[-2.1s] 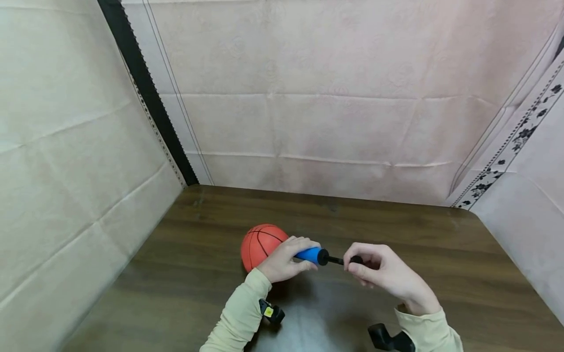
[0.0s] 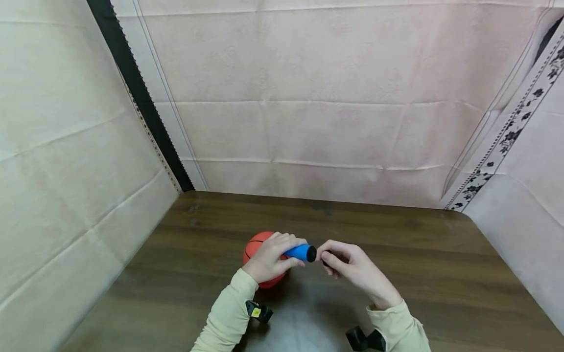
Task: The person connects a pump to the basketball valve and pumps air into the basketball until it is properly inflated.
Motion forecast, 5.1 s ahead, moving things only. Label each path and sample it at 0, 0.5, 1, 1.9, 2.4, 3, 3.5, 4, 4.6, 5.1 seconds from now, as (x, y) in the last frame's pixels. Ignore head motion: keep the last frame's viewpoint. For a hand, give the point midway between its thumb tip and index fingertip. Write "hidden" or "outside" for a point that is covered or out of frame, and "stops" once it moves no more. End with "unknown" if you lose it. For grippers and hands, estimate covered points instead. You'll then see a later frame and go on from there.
blue and black hand pump: (304, 252) (295, 248) (299, 252) (296, 250) (294, 249) (300, 252) (294, 248) stops
small orange basketball: (266, 259) (253, 256) stops
left hand: (304, 254) (296, 251) (299, 254) (297, 253) (296, 251) (301, 254) (296, 250) (296, 253) (292, 250) (292, 251)
right hand: (319, 257) (339, 255) (312, 260) (325, 256) (320, 256) (308, 259) (333, 254) (306, 260) (340, 259) (340, 258)

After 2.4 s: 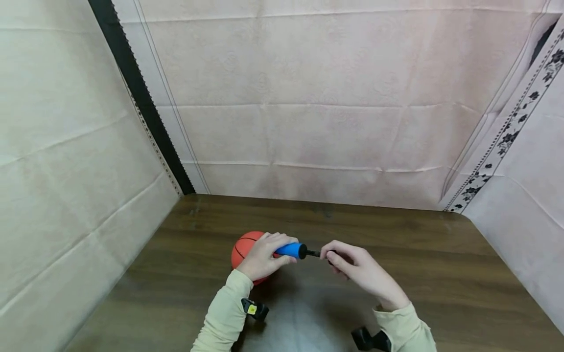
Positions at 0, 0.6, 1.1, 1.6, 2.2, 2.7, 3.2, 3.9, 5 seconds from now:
right hand: (321, 257) (309, 260) (333, 254) (307, 261) (340, 260) (341, 259) (313, 261) (334, 263) (322, 261)

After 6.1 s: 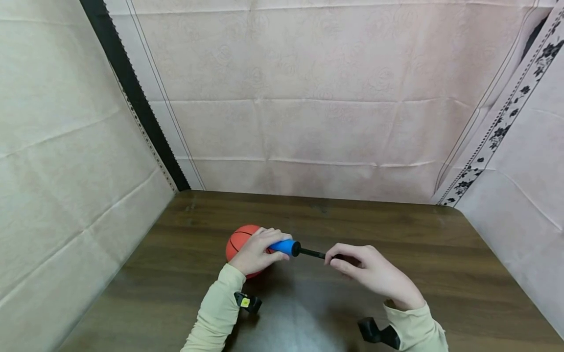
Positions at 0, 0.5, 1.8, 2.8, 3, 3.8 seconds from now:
blue and black hand pump: (288, 247) (287, 246) (301, 249) (297, 249) (296, 252) (289, 245)
left hand: (289, 248) (289, 248) (304, 253) (298, 252) (298, 254) (289, 247)
right hand: (326, 264) (337, 266) (310, 255) (304, 257) (304, 260) (336, 257)

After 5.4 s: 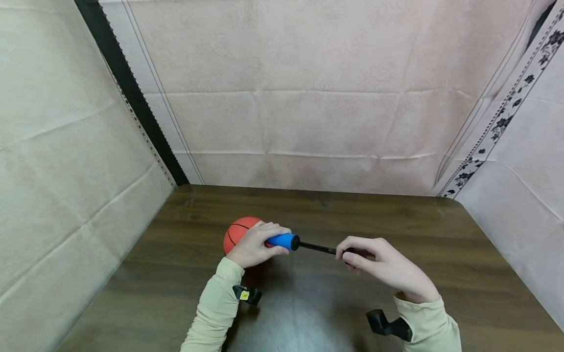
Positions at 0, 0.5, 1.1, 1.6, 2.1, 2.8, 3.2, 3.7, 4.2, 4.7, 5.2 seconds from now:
blue and black hand pump: (287, 242) (293, 243) (297, 248) (288, 240) (288, 240) (295, 246) (288, 239) (290, 246) (298, 251) (298, 253) (292, 247)
left hand: (288, 243) (292, 245) (298, 252) (288, 243) (288, 242) (295, 249) (287, 241) (292, 250) (302, 255) (300, 257) (294, 252)
right hand: (339, 258) (320, 254) (306, 261) (336, 257) (335, 252) (305, 256) (338, 251) (331, 260) (306, 258) (309, 266) (339, 268)

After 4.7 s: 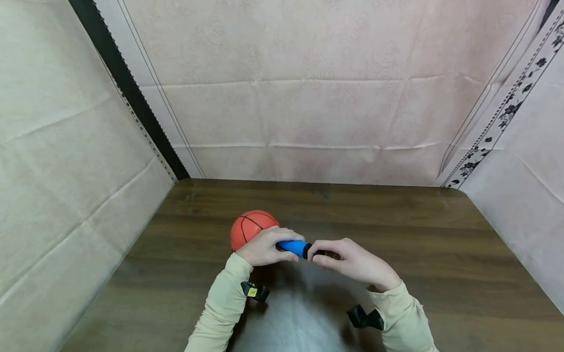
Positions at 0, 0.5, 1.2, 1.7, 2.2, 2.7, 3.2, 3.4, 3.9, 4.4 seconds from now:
blue and black hand pump: (299, 248) (293, 243) (297, 242) (300, 247) (295, 248) (292, 242) (298, 242) (290, 234) (302, 238) (305, 238)
left hand: (301, 252) (295, 247) (299, 246) (304, 251) (298, 253) (296, 246) (299, 244) (292, 237) (303, 240) (306, 240)
right hand: (309, 261) (340, 264) (327, 252) (309, 258) (305, 260) (321, 254) (309, 251) (323, 248) (311, 246) (342, 246)

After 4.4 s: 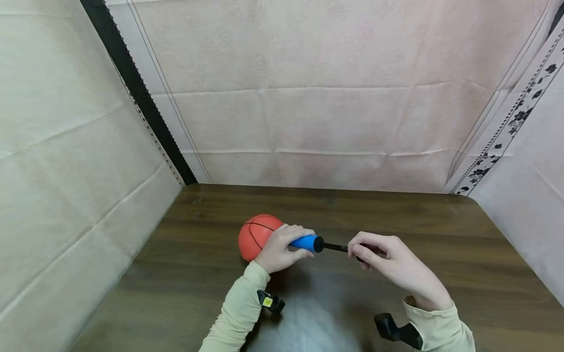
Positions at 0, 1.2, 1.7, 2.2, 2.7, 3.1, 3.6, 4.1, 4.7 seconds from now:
blue and black hand pump: (311, 242) (310, 247) (306, 246) (300, 246) (290, 240) (294, 244) (301, 251) (295, 249) (290, 244)
small orange basketball: (262, 240) (262, 240) (260, 240) (255, 239) (250, 240) (251, 240) (256, 241) (252, 240) (249, 239)
left hand: (312, 245) (314, 248) (309, 247) (302, 247) (292, 242) (296, 246) (305, 254) (297, 251) (292, 246)
right hand: (348, 251) (324, 252) (323, 256) (325, 263) (340, 262) (324, 260) (308, 266) (322, 270) (325, 262)

